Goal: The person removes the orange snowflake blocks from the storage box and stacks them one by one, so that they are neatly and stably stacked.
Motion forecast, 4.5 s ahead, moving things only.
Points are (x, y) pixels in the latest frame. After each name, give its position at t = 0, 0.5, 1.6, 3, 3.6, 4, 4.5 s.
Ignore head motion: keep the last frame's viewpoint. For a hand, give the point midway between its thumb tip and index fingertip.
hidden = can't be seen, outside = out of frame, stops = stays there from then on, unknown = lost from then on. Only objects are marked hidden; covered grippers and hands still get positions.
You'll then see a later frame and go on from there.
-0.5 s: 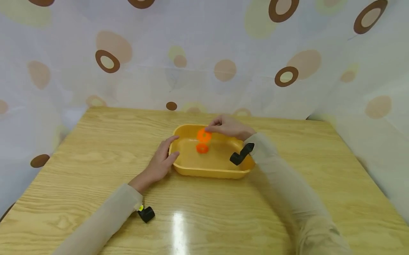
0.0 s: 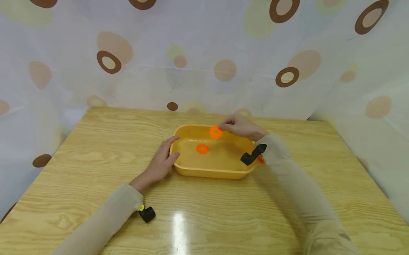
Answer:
orange snowflake block: (216, 132) (228, 133) (246, 136) (266, 151) stops
right hand: (223, 130) (236, 130) (254, 133) (270, 146) (269, 145) (269, 144) (267, 137)

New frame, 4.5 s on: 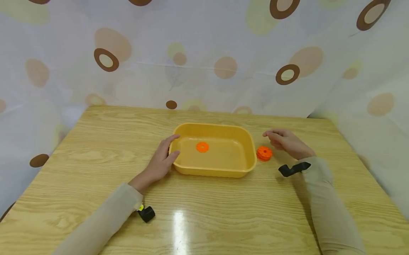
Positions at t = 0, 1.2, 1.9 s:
right hand: (267, 135) (242, 128) (222, 126)

